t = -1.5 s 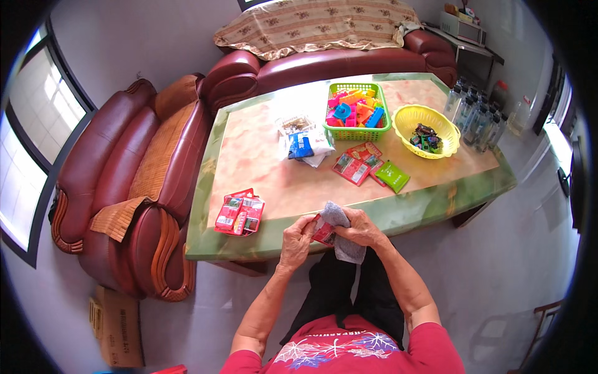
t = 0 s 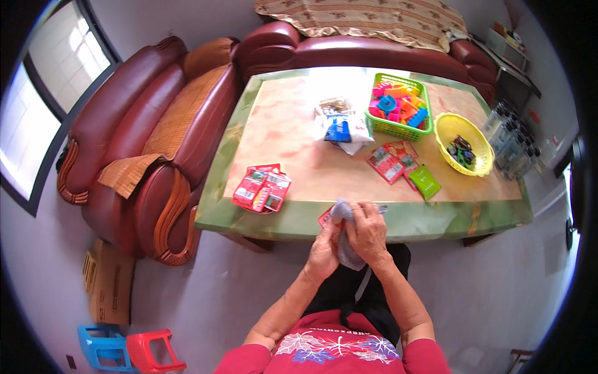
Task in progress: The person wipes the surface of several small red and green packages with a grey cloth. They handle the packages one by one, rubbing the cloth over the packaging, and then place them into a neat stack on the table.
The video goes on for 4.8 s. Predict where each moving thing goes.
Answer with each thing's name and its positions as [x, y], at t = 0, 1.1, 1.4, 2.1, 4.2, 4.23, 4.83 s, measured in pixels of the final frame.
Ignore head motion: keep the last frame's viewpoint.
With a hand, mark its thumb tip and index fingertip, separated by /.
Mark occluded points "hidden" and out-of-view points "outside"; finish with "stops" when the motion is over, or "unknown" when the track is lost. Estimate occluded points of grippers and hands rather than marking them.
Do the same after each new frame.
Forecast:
grey cloth: [348, 234] [371, 232] [371, 233] [381, 225] [357, 230] [357, 227] [365, 242]
red packet: [328, 220] [272, 186] stops
red packet: [385, 165] [385, 165] [385, 165] [385, 165] [351, 208] [352, 208] [354, 212]
left hand: [328, 218]/[345, 210] [265, 176]/[260, 172] [266, 178]/[256, 167] [373, 190]/[383, 172] [347, 249]/[347, 238] stops
right hand: [349, 221]/[350, 201] [371, 225]/[374, 208] [372, 226]/[374, 209] [384, 216]/[390, 206] [349, 227]/[345, 216] [347, 223]/[344, 213] [355, 239]/[354, 227]

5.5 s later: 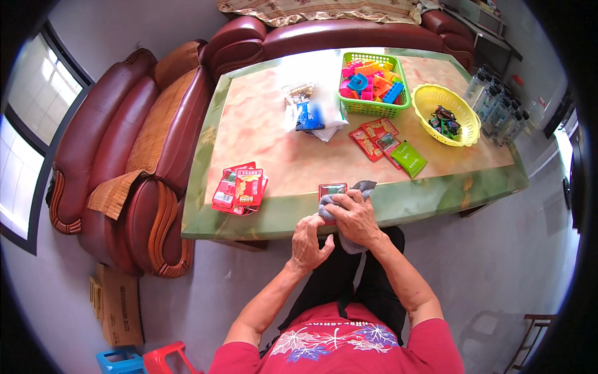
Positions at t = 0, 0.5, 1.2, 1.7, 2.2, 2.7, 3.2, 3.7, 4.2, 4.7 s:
grey cloth: [346, 215] [359, 213] [347, 204] [348, 212] [355, 210] [360, 223] [338, 209] [345, 220] [382, 218] [341, 214]
red packet: [332, 199] [333, 204] [325, 205] [327, 206] [330, 207] [336, 208] [332, 210] [328, 213] [341, 205] [325, 217]
left hand: [330, 234]/[324, 220] [328, 207]/[334, 195] [331, 219]/[326, 204] [329, 222]/[325, 213] [329, 222]/[326, 213] [333, 232]/[326, 214] [330, 233]/[326, 215] [333, 236]/[326, 221] [323, 214]/[323, 210] [316, 205]/[323, 213]
right hand: [337, 216]/[329, 207] [351, 219]/[341, 214] [339, 197]/[340, 185] [338, 210]/[330, 198] [347, 206]/[341, 192] [352, 223]/[343, 210] [330, 207]/[324, 195] [343, 234]/[334, 219] [379, 217]/[380, 199] [329, 207]/[331, 193]

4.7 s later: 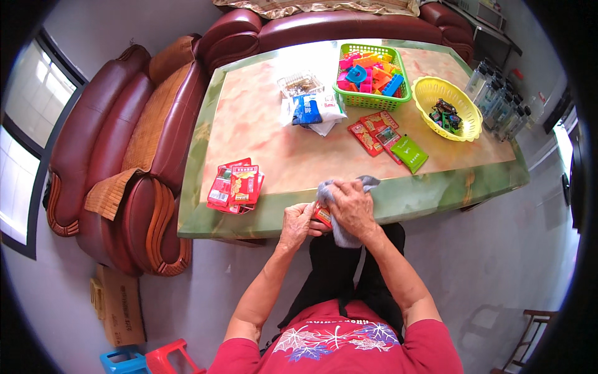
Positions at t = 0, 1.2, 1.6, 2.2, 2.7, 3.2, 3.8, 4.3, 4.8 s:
grey cloth: [341, 210] [338, 218] [340, 214] [377, 188] [378, 190] [378, 193] [385, 192] [381, 193] [359, 215]
red packet: [324, 214] [330, 200] [330, 200] [275, 184] [228, 183] [225, 185] stops
red packet: [364, 139] [364, 139] [364, 139] [364, 139] [364, 139] [364, 139] [364, 138] [339, 203] [335, 204]
red packet: [378, 122] [378, 122] [378, 122] [378, 122] [378, 122] [378, 122] [378, 122] [363, 150] [356, 152]
red packet: [388, 140] [388, 140] [388, 140] [388, 140] [388, 140] [388, 140] [388, 140] [397, 150] [391, 145]
left hand: [314, 202]/[322, 209] [313, 199]/[322, 205] [317, 201]/[323, 208] [255, 192]/[262, 192] [211, 185]/[213, 185] [246, 174]/[240, 166] [374, 178]/[369, 153] [336, 245]/[335, 217] [330, 233]/[331, 217]
right hand: [329, 203]/[330, 188] [330, 219]/[324, 202] [336, 210]/[332, 195] [375, 180]/[375, 166] [376, 182]/[376, 166] [378, 181]/[382, 167] [386, 180]/[394, 168] [379, 181]/[386, 168] [352, 212]/[352, 194]

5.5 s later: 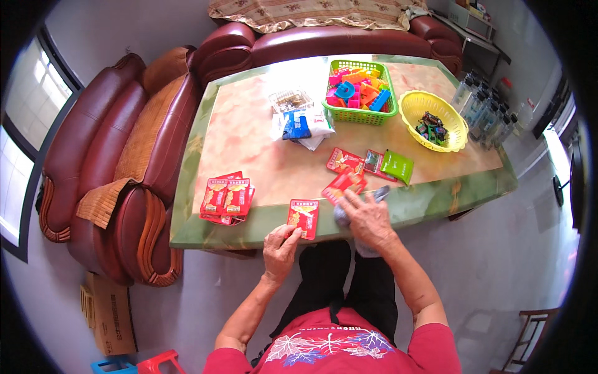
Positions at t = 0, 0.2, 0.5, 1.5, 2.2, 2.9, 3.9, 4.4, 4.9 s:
grey cloth: [360, 220] [375, 206] [328, 233] [332, 222] [343, 234] [346, 222] [314, 231] [306, 221] [306, 210]
red packet: [303, 219] [322, 218] [322, 214] [317, 217] [320, 211] [310, 211] stops
red packet: [343, 186] [366, 169] stops
left hand: [299, 239]/[301, 230] [312, 238]/[317, 229] [315, 243]/[318, 235] [319, 241]/[321, 230] [314, 221]/[309, 207] [293, 206]/[292, 212] stops
right hand: [354, 218]/[343, 199] [368, 201]/[364, 180] [316, 232]/[314, 218] [325, 219]/[321, 203] [336, 239]/[327, 227] [338, 213]/[338, 197] [305, 226]/[299, 210] [302, 220]/[295, 203] [301, 203]/[298, 189]

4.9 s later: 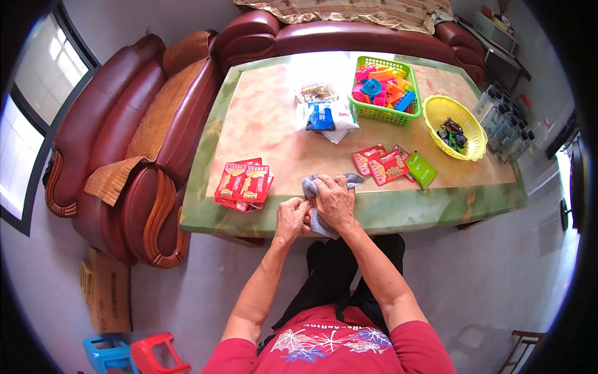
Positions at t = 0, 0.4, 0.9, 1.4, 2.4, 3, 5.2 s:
grey cloth: [322, 203] [355, 211] [372, 220] [340, 218] [336, 207] [363, 226] [365, 222]
red packet: [324, 201] [324, 202] [333, 196] [333, 200] [325, 209] [336, 206] [330, 207]
left hand: [309, 200]/[311, 208] [310, 198]/[310, 206] [323, 200]/[323, 198] [325, 228]/[329, 224] [327, 227]/[330, 222] [331, 228]/[333, 222] [313, 197]/[315, 206]
right hand: [318, 195]/[317, 181] [349, 207]/[350, 192] [373, 209]/[375, 194] [333, 213]/[325, 200] [333, 200]/[328, 188] [356, 225]/[346, 214] [363, 217]/[356, 200]

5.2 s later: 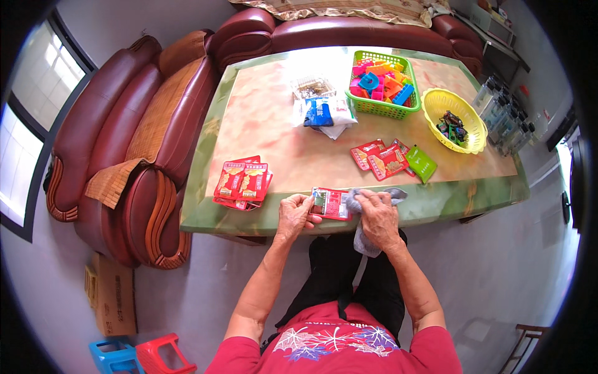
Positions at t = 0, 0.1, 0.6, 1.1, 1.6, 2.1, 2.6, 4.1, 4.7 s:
grey cloth: [365, 219] [357, 212] [349, 221] [344, 216] [369, 218] [377, 215] [378, 217] [375, 217] [342, 212]
red packet: [330, 204] [329, 204] [330, 202] [326, 202] [332, 202] [256, 174] [243, 171] stops
red packet: [367, 154] [367, 154] [367, 154] [367, 154] [367, 154] [367, 154] [367, 154] [333, 200] [323, 206]
left hand: [312, 195]/[315, 203] [313, 194]/[317, 202] [313, 195]/[315, 202] [313, 198]/[314, 201] [316, 198]/[318, 200] [240, 178]/[242, 177] [226, 169]/[227, 169] [326, 235]/[319, 212] [325, 232]/[323, 218]
right hand: [363, 214]/[356, 197] [354, 202]/[350, 184] [345, 224]/[328, 213] [340, 212]/[332, 194] [367, 213]/[357, 194] [378, 209]/[371, 190] [378, 212]/[372, 192] [371, 211]/[371, 192] [337, 205]/[338, 189]

